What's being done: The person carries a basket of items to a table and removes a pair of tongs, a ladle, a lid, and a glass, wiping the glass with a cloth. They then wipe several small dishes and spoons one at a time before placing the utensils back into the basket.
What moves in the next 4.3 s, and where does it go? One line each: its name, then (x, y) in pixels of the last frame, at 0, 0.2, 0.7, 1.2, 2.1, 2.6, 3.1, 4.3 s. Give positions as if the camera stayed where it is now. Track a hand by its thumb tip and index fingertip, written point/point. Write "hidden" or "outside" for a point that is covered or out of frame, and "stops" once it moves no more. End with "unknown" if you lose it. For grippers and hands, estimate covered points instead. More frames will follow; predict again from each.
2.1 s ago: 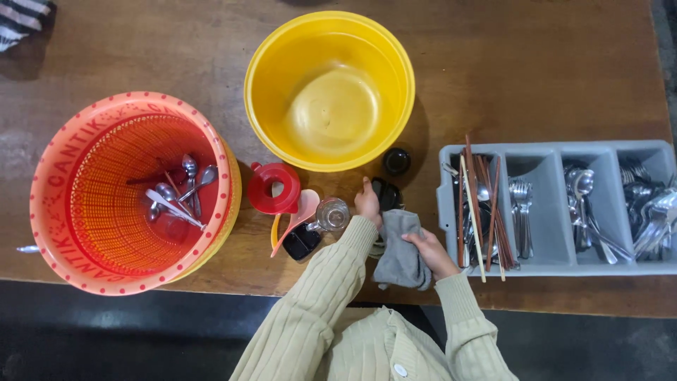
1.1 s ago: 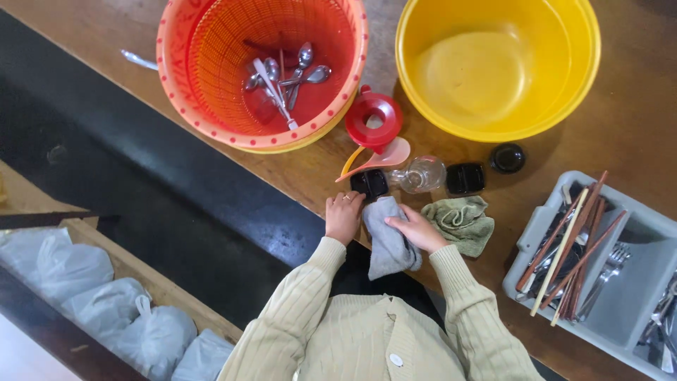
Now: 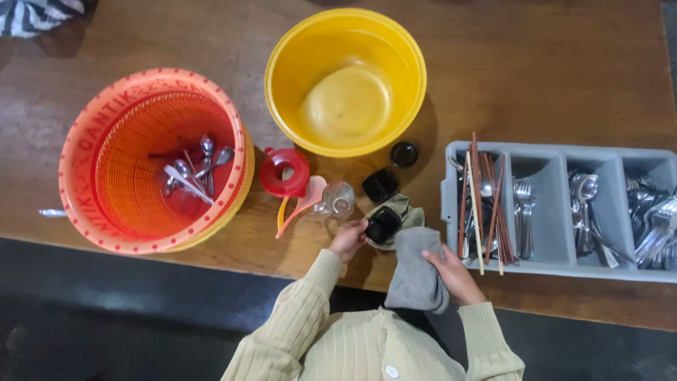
gray cloth: (417, 271) (438, 237) (406, 213) (403, 220) (405, 205) (402, 222) (397, 201) (414, 245)
black square sauce dish: (383, 224) (396, 232) (390, 224) (391, 220) (396, 218) (392, 201) (389, 181) (401, 220)
left hand: (367, 224)/(368, 228) (377, 228)/(377, 233) (390, 203)/(405, 206) (387, 182)/(408, 187) (394, 186)/(409, 189) (387, 183)/(402, 185) (388, 183)/(400, 171) (400, 207)/(392, 202)
right hand: (427, 252)/(424, 244) (455, 232)/(459, 219) (399, 227)/(410, 218) (406, 228)/(410, 211) (405, 219)/(410, 202) (393, 217)/(403, 202) (395, 223)/(402, 204) (402, 231)/(405, 220)

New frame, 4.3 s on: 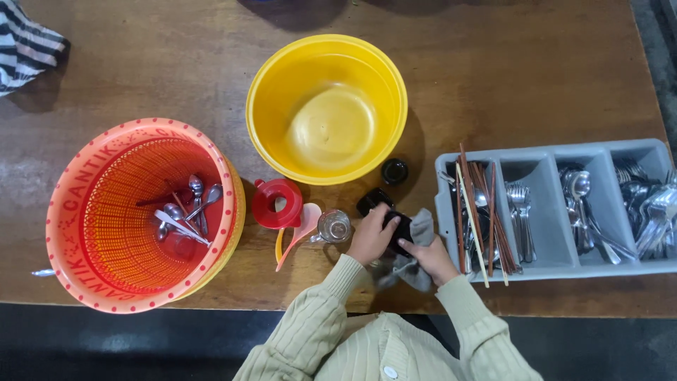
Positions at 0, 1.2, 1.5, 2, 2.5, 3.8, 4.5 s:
gray cloth: (414, 254) (407, 220) (424, 219) stops
small clear lid cap: hidden hidden hidden hidden (161, 216) (215, 206) (292, 189)
left hand: (395, 219)/(387, 215) (385, 220)/(385, 215) (362, 226)/(368, 221) (207, 259)/(213, 251) (146, 229)/(148, 224) (203, 190)/(231, 184) (259, 214)/(259, 206)
right hand: (401, 242)/(402, 230) (394, 227)/(426, 190) (365, 241)/(362, 214) (247, 257)/(239, 248) (174, 221)/(173, 215) (215, 199)/(218, 189) (291, 183)/(299, 168)

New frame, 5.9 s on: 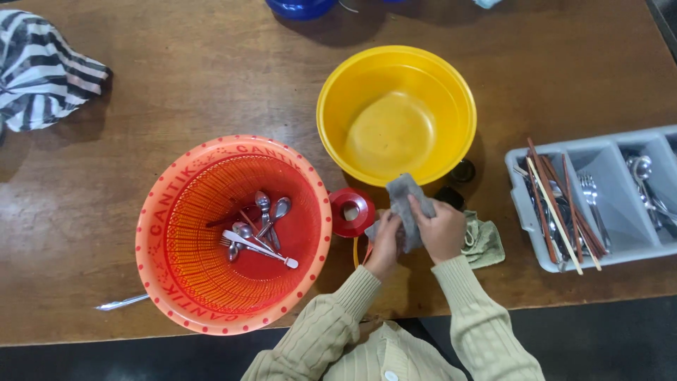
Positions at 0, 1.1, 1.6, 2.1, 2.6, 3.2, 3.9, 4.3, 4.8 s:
gray cloth: (406, 210) (390, 258) (480, 244) (487, 227) stops
small clear lid cap: hidden (354, 208) (353, 209) (351, 207) (347, 216) (359, 224) (359, 220) stops
orange plastic ladle: (355, 252) (355, 252) (355, 252) (355, 252) (355, 252) (355, 252) (355, 252) (355, 252) (349, 283)
left hand: (400, 213)/(404, 206) (382, 200)/(384, 199) (371, 211)/(357, 205) (361, 214)/(350, 206) (350, 231)/(349, 213) (353, 221)/(337, 212) (340, 214)/(340, 208) (340, 208)/(344, 206) (338, 218)/(341, 212)
right hand: (410, 198)/(422, 205) (398, 226)/(387, 223) (491, 220)/(488, 208) (383, 215)/(381, 204) (357, 217)/(365, 202) (366, 216)/(366, 199) (368, 210)/(373, 196) (365, 225)/(367, 205) (360, 224)/(365, 205)

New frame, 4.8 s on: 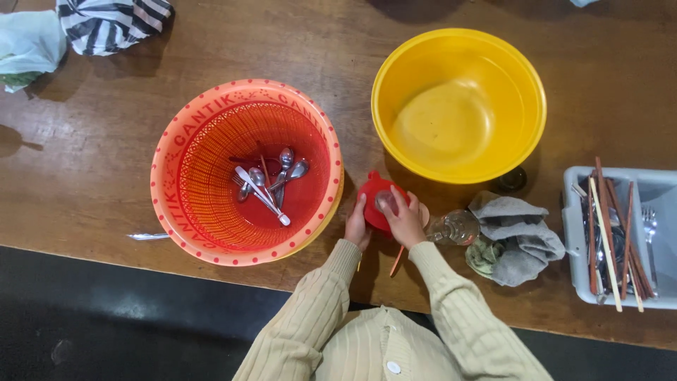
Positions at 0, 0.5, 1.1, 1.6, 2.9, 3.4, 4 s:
small clear lid cap: (385, 201) (371, 203) stops
pink plastic ladle: (407, 243) (410, 226) stops
bunch of metal spoons and utensils: (270, 179) (270, 179) (270, 179) (269, 181) (280, 184) (282, 191) (284, 174)
left hand: (362, 196)/(367, 191) (372, 206)/(349, 193) (330, 211)/(330, 198) (267, 148)/(263, 150) (273, 150)/(269, 149) (274, 177)/(271, 179) (278, 150)/(281, 146)
right hand: (382, 207)/(392, 189) (393, 219)/(398, 198) (350, 204)/(340, 183) (278, 169)/(277, 164) (325, 166)/(330, 170) (311, 179)/(317, 181) (306, 170)/(310, 177)

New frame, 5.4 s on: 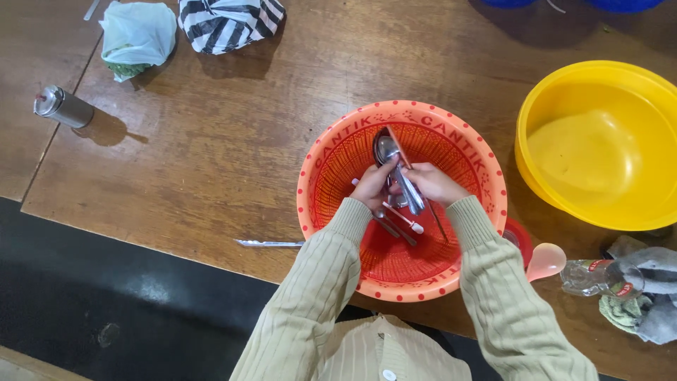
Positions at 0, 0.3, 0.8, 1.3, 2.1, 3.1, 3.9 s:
bunch of metal spoons and utensils: (394, 173) (378, 173) (364, 174) (369, 174) (362, 171) (388, 164) (420, 164)
left hand: (394, 157)/(400, 165) (388, 152)/(383, 167) (371, 163)/(367, 175) (385, 164)/(378, 172) (379, 166)/(370, 177) (393, 164)/(389, 173) (403, 178)/(401, 169)
right hand: (404, 170)/(394, 179) (400, 185)/(401, 182) (397, 195)/(398, 192) (380, 189)/(379, 187) (388, 208)/(386, 204) (411, 212)/(418, 200) (426, 175)/(426, 162)

